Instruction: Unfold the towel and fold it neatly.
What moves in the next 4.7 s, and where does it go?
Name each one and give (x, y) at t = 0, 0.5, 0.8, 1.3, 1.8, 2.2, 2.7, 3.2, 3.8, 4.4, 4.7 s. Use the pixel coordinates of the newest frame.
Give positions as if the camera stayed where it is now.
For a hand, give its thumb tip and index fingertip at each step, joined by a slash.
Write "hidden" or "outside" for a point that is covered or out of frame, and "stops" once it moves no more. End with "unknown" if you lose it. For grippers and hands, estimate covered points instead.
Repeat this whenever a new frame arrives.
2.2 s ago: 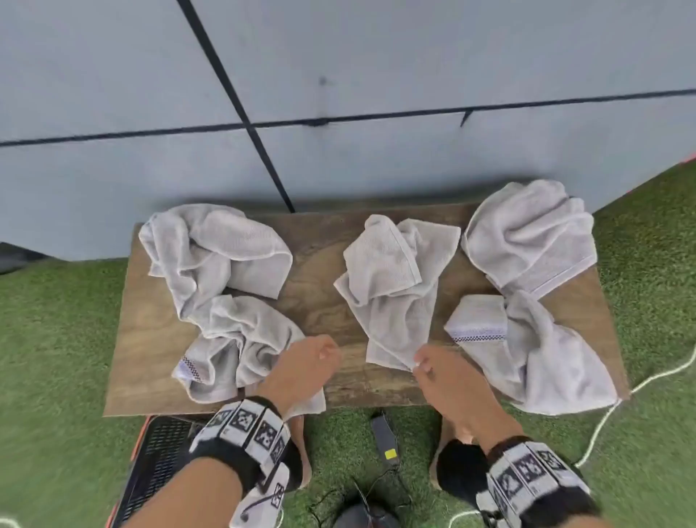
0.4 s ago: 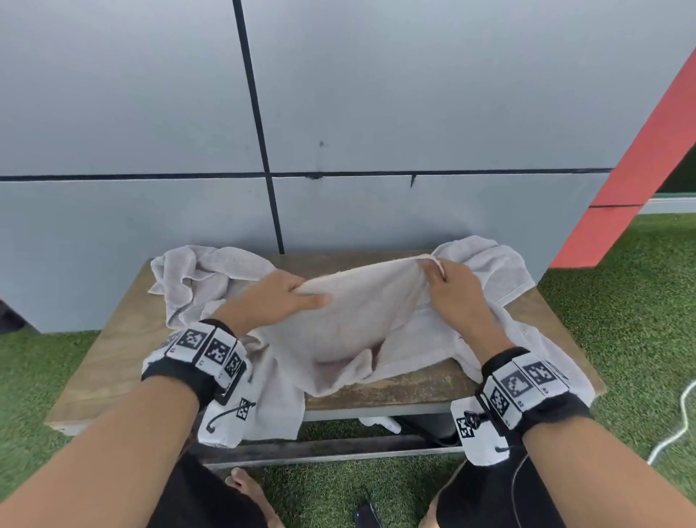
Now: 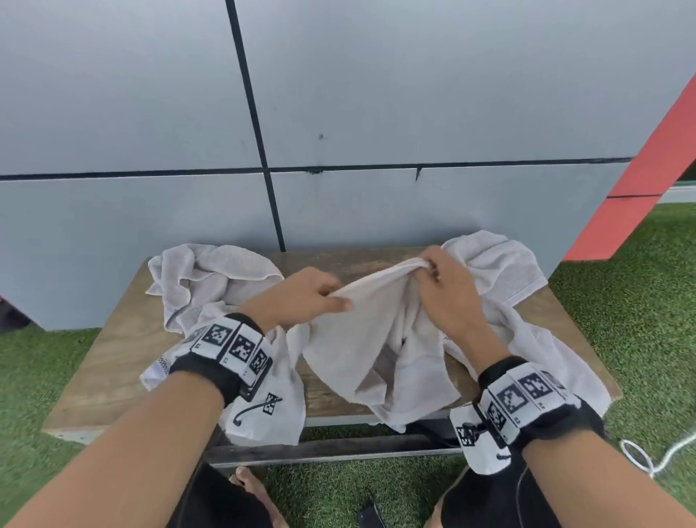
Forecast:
light grey towel with checkered stripe: (378, 340) (382, 352) (372, 336) (378, 337) (393, 341) (391, 347) (394, 332) (398, 302) (374, 345) (362, 372) (369, 334)
left hand: (353, 302)/(331, 307) (369, 297)/(369, 276) (296, 255)/(304, 258) (357, 279)/(362, 284) (450, 330)/(431, 313) (442, 346)/(429, 317) (442, 285)/(434, 296) (368, 265)/(353, 279) (345, 300)/(342, 313) (350, 378)/(350, 383) (347, 314)/(340, 323)
right hand: (420, 270)/(415, 272) (374, 287)/(385, 293) (403, 313)/(435, 321) (414, 307)/(435, 323) (446, 287)/(445, 286) (448, 293)/(450, 289) (446, 279)/(441, 283) (514, 233)/(510, 240) (427, 326)/(430, 330) (379, 369)/(382, 380) (384, 316)/(385, 326)

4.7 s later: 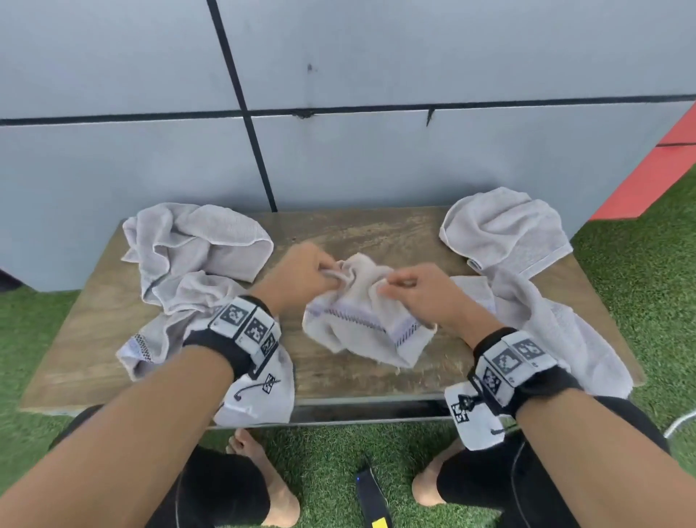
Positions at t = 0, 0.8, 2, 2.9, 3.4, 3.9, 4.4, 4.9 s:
light grey towel with checkered stripe: (364, 312) (353, 126) (356, 317) (359, 347) (361, 322) (356, 308) (357, 313) (357, 301)
left hand: (339, 291)/(331, 302) (257, 62)/(260, 75) (253, 306)/(223, 328) (267, 315)/(251, 335) (271, 244)/(267, 259) (278, 230)/(280, 237) (302, 244)/(292, 247) (300, 227)/(296, 237)
right hand: (382, 294)/(383, 304) (443, 66)/(437, 77) (496, 297)/(488, 308) (478, 297)/(482, 319) (459, 231)/(455, 243) (423, 222)/(424, 233) (396, 242)/(402, 245) (417, 223)/(426, 238)

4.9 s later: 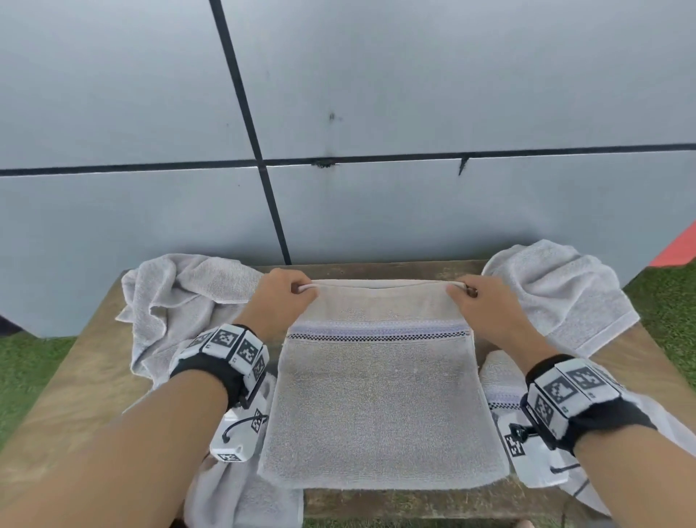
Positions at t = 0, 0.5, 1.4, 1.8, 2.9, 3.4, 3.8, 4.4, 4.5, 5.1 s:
light grey towel with checkered stripe: (383, 383) (386, 411) (393, 479) (391, 462) (408, 474) (411, 478) (416, 482) (423, 499) (428, 503) (423, 482)
left hand: (315, 289)/(311, 302) (284, 326)/(288, 326) (240, 389)/(249, 428) (256, 395)/(256, 415) (421, 425)/(420, 422) (433, 428)/(431, 427) (439, 432)/(437, 434) (463, 448)/(453, 435) (466, 450)/(453, 435) (410, 418)/(400, 427)
right hand: (453, 287)/(464, 306) (500, 324)/(492, 326) (563, 388)/(557, 404) (538, 389)/(534, 405) (441, 439)/(439, 410) (446, 429)/(442, 417) (451, 423)/(456, 417) (469, 440)/(468, 430) (479, 434)/(482, 424) (497, 402)/(500, 395)

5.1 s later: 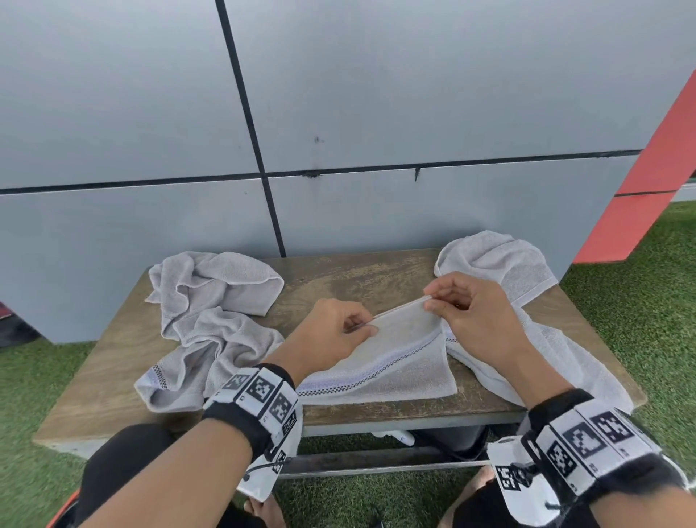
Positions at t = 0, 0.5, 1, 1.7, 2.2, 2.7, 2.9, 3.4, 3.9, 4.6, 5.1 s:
light grey towel with checkered stripe: (383, 363) (381, 357) (376, 356) (361, 340) (361, 313) (363, 217) (357, 293) (361, 349) (358, 337) (359, 339) (349, 267)
left hand: (374, 327)/(368, 334) (345, 340)/(336, 347) (325, 358)/(314, 364) (277, 317)/(278, 310) (267, 248)/(272, 234) (263, 197)/(259, 200) (270, 315)/(257, 323) (277, 332)/(268, 339) (285, 306)/(281, 312) (290, 310)/(285, 311) (273, 290)/(272, 284)
right hand: (427, 304)/(426, 296) (430, 288)/(430, 279) (439, 288)/(439, 280) (453, 264)/(454, 259) (457, 221)/(453, 217) (476, 187)/(471, 184) (461, 299)/(458, 303) (448, 314)/(444, 316) (426, 297)/(423, 303) (421, 298)/(420, 304) (437, 289)/(432, 282)

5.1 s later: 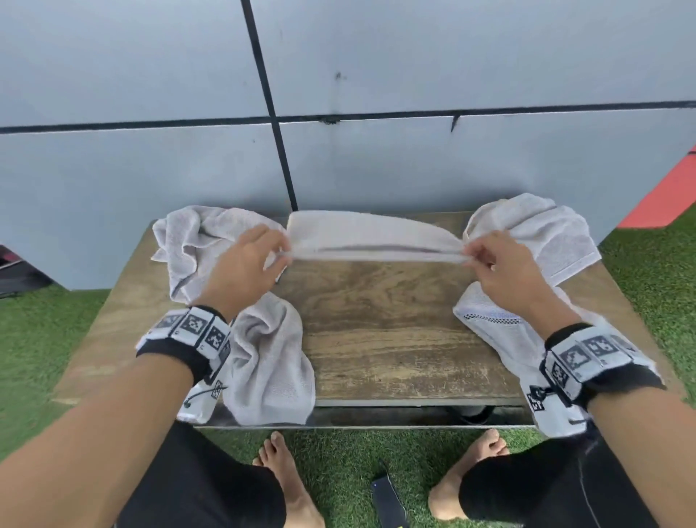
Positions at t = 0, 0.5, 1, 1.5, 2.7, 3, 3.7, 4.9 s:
light grey towel with checkered stripe: (372, 237) (375, 288) (377, 288) (375, 288) (375, 287) (375, 287) (375, 287) (388, 298)
left hand: (287, 260)/(286, 253) (301, 305)/(286, 313) (297, 305)/(290, 311) (297, 301)/(286, 315) (363, 284)/(362, 260) (357, 284)/(345, 256) (349, 283)/(323, 256) (334, 327)/(329, 320)
right hand: (470, 265)/(465, 257) (454, 308)/(462, 315) (458, 299)/(463, 312) (462, 302)/(479, 323) (372, 284)/(378, 257) (377, 284)/(396, 256) (403, 283)/(436, 257) (423, 338)/(411, 280)

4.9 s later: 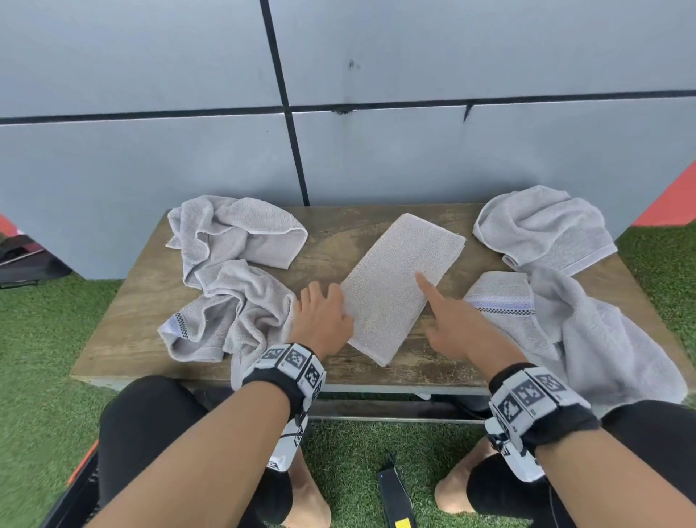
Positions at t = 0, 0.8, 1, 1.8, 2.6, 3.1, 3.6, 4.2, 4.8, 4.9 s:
light grey towel with checkered stripe: (397, 285) (400, 307) (395, 318) (387, 355) (390, 351) (394, 349) (395, 347) (386, 332) stops
left hand: (343, 313)/(338, 306) (364, 373)/(381, 344) (363, 352)/(382, 339) (352, 314)/(352, 326) (365, 319)/(351, 339) (366, 314)/(354, 335) (373, 338)/(367, 321) (385, 344)/(365, 310) (367, 340)/(365, 306) (365, 341)/(365, 307)
right hand: (432, 325)/(420, 267) (425, 394)/(415, 340) (441, 368)/(437, 372) (418, 368)/(413, 368) (425, 338)/(434, 360) (421, 336)/(436, 350) (410, 346)/(410, 314) (393, 338)/(391, 305) (422, 335)/(432, 308) (422, 336)/(433, 309)

